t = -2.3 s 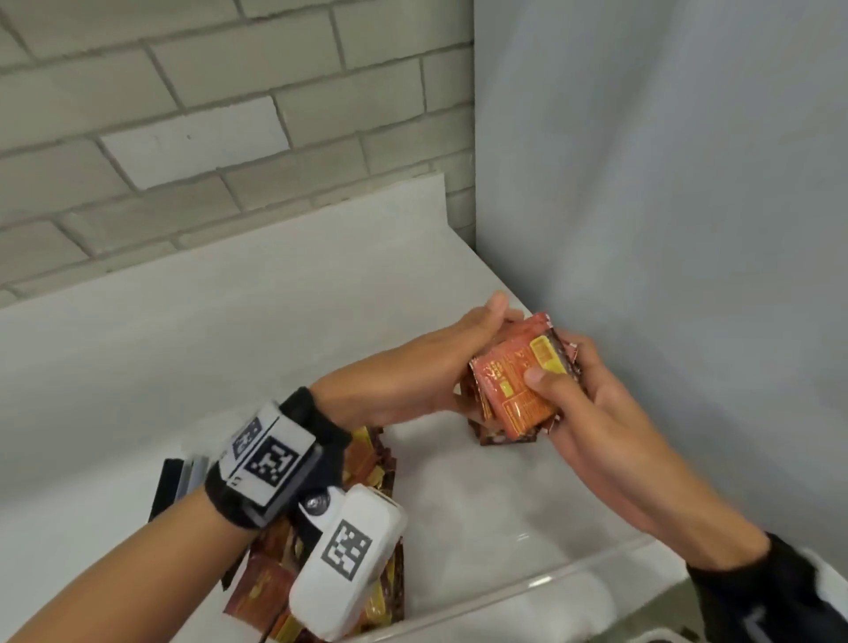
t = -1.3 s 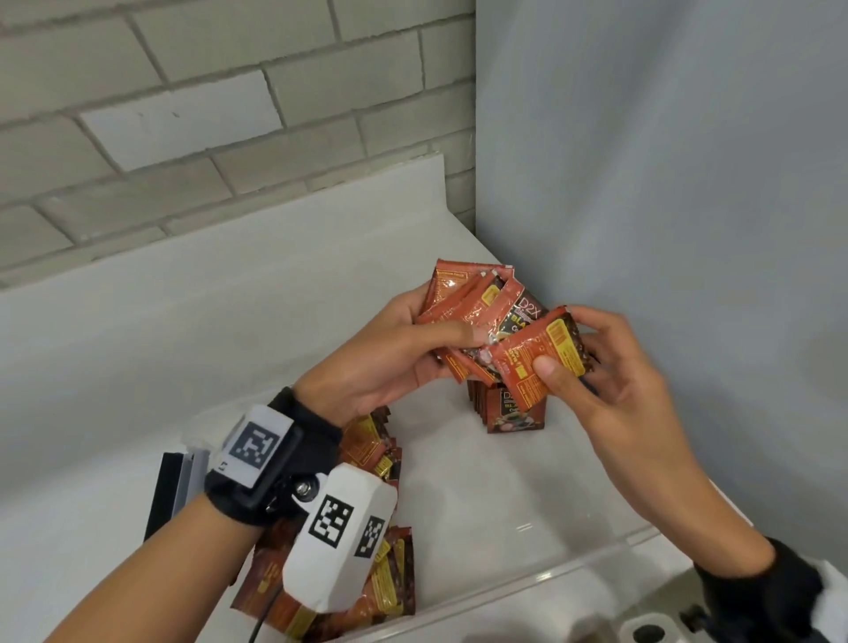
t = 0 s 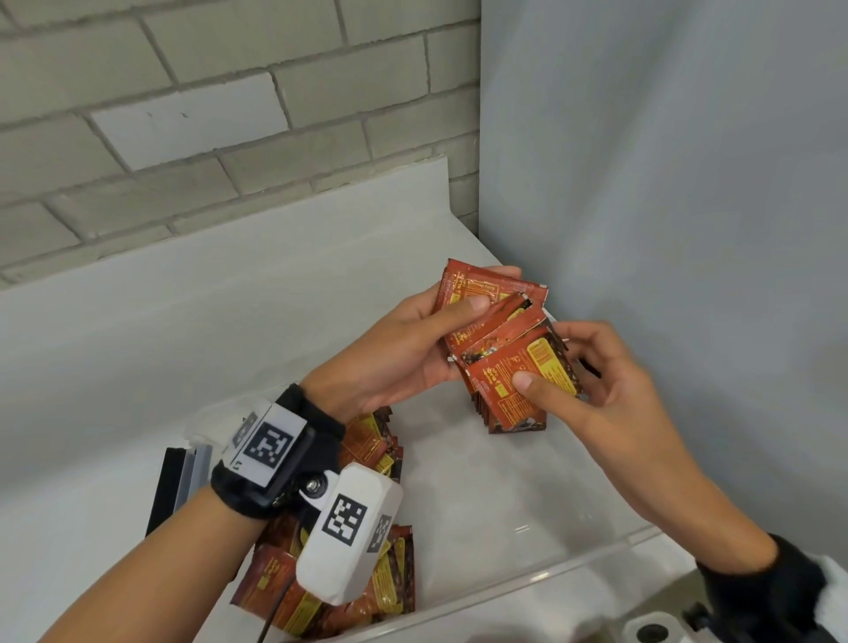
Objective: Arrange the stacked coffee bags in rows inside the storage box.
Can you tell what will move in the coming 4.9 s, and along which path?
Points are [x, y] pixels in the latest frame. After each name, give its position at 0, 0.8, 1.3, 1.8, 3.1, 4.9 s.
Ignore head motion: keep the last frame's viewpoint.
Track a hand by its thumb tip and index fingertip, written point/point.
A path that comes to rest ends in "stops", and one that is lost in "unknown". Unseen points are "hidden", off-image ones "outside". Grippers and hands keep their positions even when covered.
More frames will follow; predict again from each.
handful of red coffee bags: [504, 338] [534, 319] [515, 326] [540, 318] [568, 349] [543, 388]
left hand: [484, 298]/[512, 273] [524, 385]/[531, 265] [508, 358]/[525, 279] [502, 347]/[521, 292] [551, 412]/[577, 276] [584, 479]/[595, 346]
right hand: [528, 383]/[542, 337] [564, 333]/[536, 308] [552, 354]/[555, 302] [562, 348]/[540, 314] [549, 348]/[549, 339] [530, 366]/[509, 332]

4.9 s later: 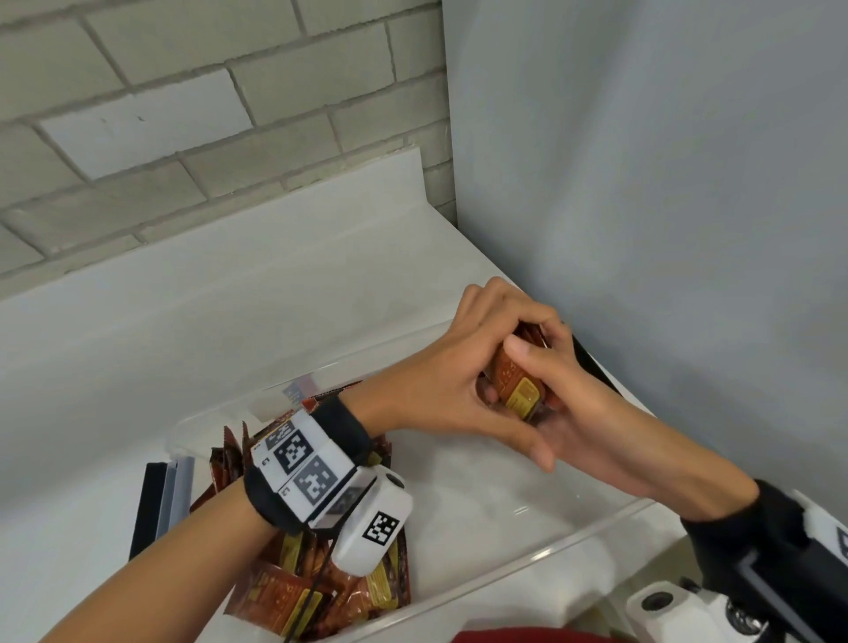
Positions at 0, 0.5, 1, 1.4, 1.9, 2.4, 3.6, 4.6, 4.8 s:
handful of red coffee bags: [519, 375] [523, 373] [534, 395] [560, 357] [542, 369] [584, 346] [618, 324] [614, 330] [609, 333]
red coffee bag: hidden hidden hidden [514, 335] [507, 332] [492, 343] [495, 358] [519, 393] [517, 395]
right hand: [502, 355]/[486, 321] [466, 397]/[480, 329] [491, 390]/[492, 382] [511, 371]/[488, 332] [586, 299]/[476, 337] [537, 344]/[507, 314] [567, 310]/[576, 310] [597, 295]/[598, 247] [601, 291]/[578, 263]

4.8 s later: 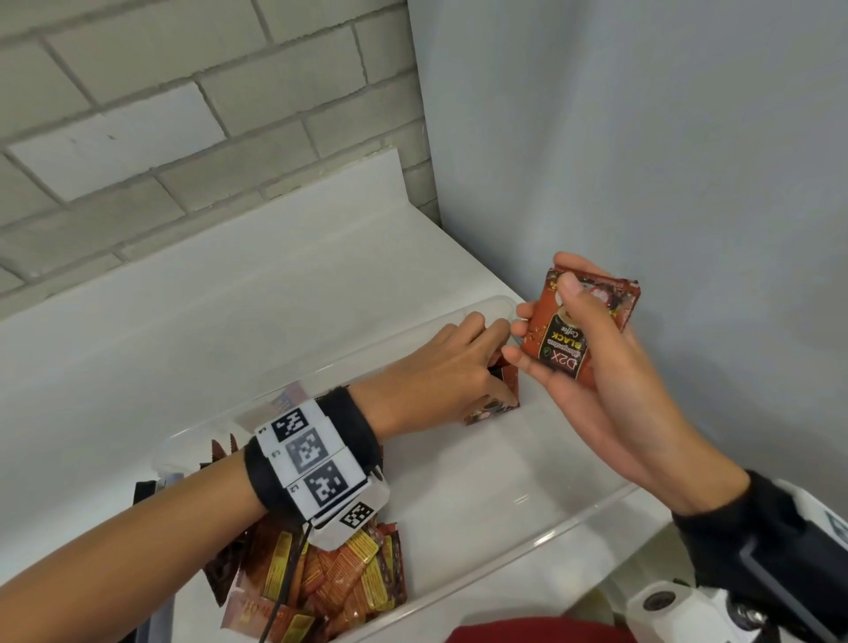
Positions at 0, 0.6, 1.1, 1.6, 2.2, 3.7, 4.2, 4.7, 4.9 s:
handful of red coffee bags: [580, 323] [587, 317] [591, 318] [576, 330] [579, 326] [585, 320] [555, 327] [557, 340] [525, 354]
red coffee bag: hidden [558, 348] [521, 321] [483, 318] [476, 312] [500, 395] [485, 403] stops
left hand: [491, 393]/[512, 400] [482, 324]/[491, 326] [500, 344]/[498, 298] [462, 311]/[472, 254] [453, 304]/[470, 278] [474, 387]/[495, 390] [471, 305]/[488, 302] [480, 305]/[481, 296] [472, 306]/[470, 286]
right hand: [569, 283]/[548, 256] [551, 317]/[541, 254] [538, 301]/[525, 271] [523, 324]/[521, 268] [510, 344]/[525, 266] [574, 282]/[560, 253] [557, 323]/[526, 265] [511, 325]/[488, 292] [564, 289]/[482, 302]

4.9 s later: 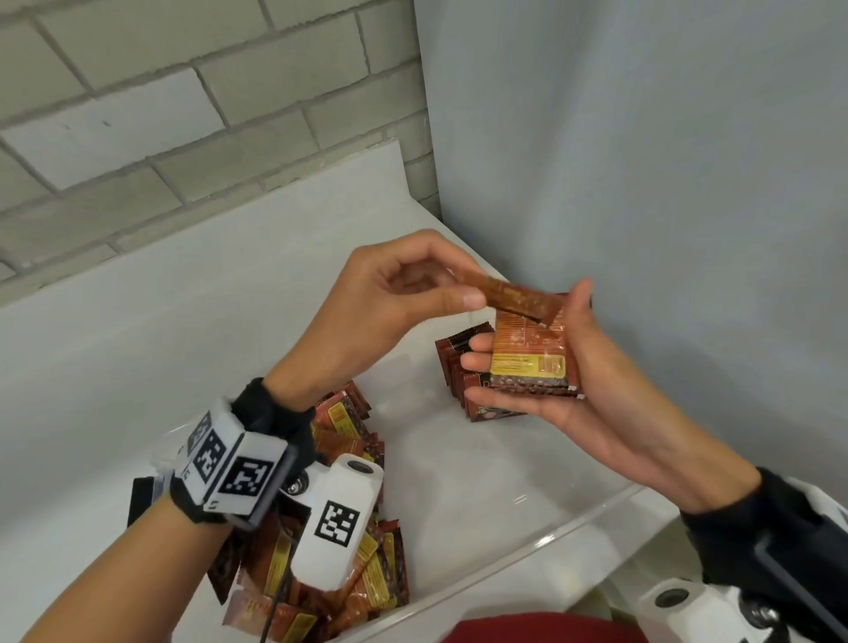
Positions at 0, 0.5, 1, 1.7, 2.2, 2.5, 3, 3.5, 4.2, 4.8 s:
handful of red coffee bags: [534, 351] [578, 325] [580, 321] [604, 315] [591, 317] [573, 326] [579, 324] [548, 339] [592, 318] [620, 310]
red coffee bag: [513, 297] [515, 348] [504, 335] [505, 391] [509, 394] [506, 401] [500, 402] [500, 402] [500, 402] hidden
red coffee bag: hidden hidden hidden hidden hidden hidden [531, 325] [506, 332] [512, 325] [504, 404]
left hand: [481, 302]/[479, 282] [478, 290]/[506, 281] [492, 342]/[511, 309] [486, 393]/[521, 400] [501, 399]/[508, 407] [516, 408]/[524, 403] [503, 297]/[509, 271] [492, 319]/[491, 305] [486, 330]/[485, 277] [484, 389]/[508, 378]
right hand: [577, 286]/[489, 298] [529, 329]/[516, 277] [525, 327]/[525, 272] [583, 283]/[575, 252] [620, 267]/[566, 251] [583, 292]/[547, 258] [541, 327]/[516, 267] [577, 284]/[501, 292] [535, 327]/[538, 267] [576, 284]/[593, 243]

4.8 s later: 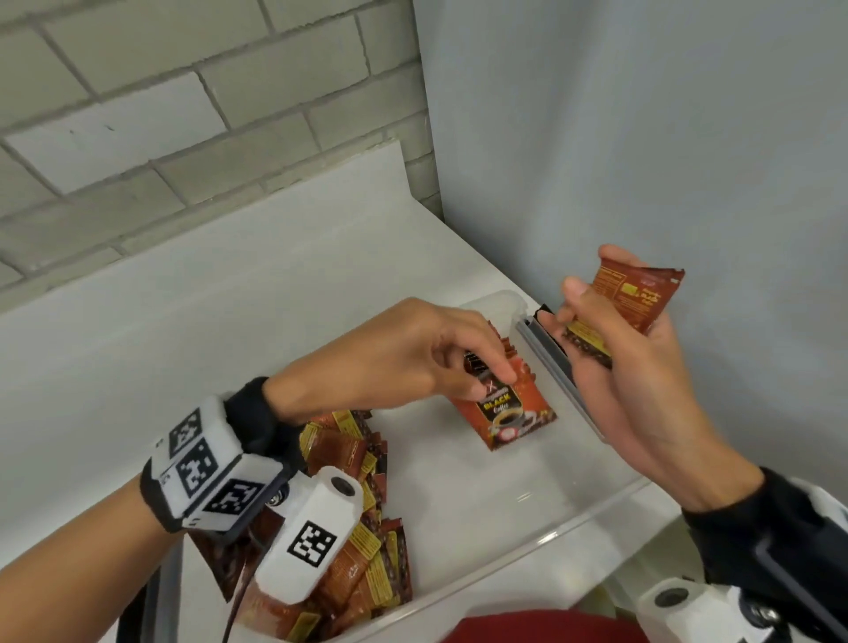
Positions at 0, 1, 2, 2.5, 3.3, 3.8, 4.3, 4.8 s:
handful of red coffee bags: [620, 308] [592, 316] [569, 335] [551, 342] [589, 319] hidden hidden hidden
red coffee bag: hidden hidden [542, 312] [498, 318] [499, 322] [507, 397] [509, 407] [510, 410]
red coffee bag: hidden hidden hidden hidden hidden [629, 310] [613, 314] [576, 311]
left hand: [484, 387]/[508, 376] [495, 402]/[500, 405] [499, 310]/[496, 295] [479, 309]/[479, 298] [478, 328]/[489, 289] [500, 396]/[528, 385] [486, 404]/[517, 402] [517, 400]/[535, 390]
right hand: [575, 282]/[593, 241] [615, 270]/[565, 265] [528, 314]/[500, 299] [578, 275]/[483, 309] [530, 326]/[535, 304] [577, 283]/[585, 279] [603, 270]/[552, 267] [562, 298]/[553, 282]

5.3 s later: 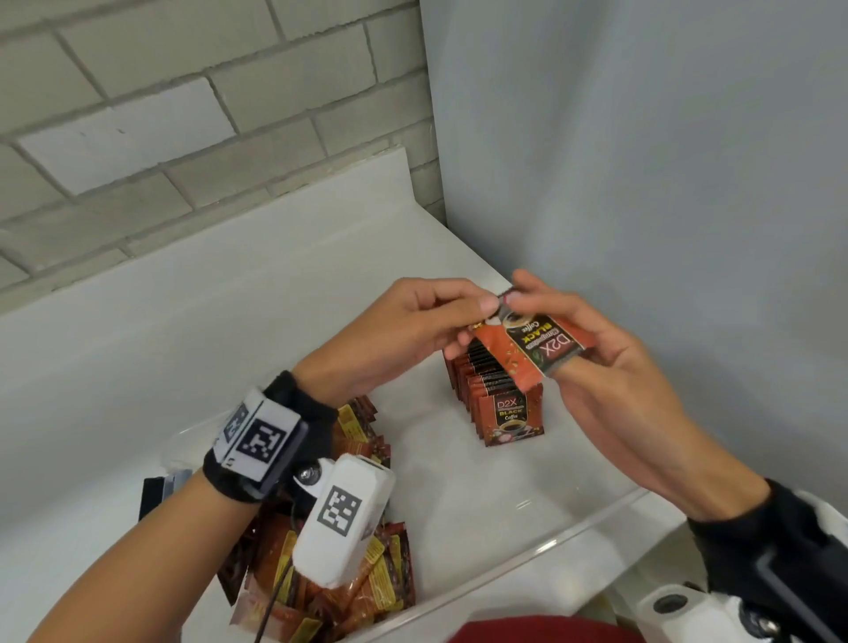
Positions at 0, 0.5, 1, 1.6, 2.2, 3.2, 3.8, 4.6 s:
red coffee bag: [533, 338] [524, 297] [512, 417] [505, 417] [508, 408] [505, 412] [507, 411] hidden
left hand: [492, 299]/[504, 324] [488, 324]/[496, 319] [429, 391]/[438, 357] [454, 394]/[501, 353] [429, 410]/[502, 345] [454, 441]/[478, 357] [459, 440]/[473, 394] [465, 457]/[509, 407]
right hand: [519, 371]/[515, 303] [555, 331]/[547, 334] [540, 429]/[544, 409] [560, 372]/[539, 385] [519, 427]/[507, 402] [517, 440]/[485, 413] [532, 443]/[498, 424] unknown

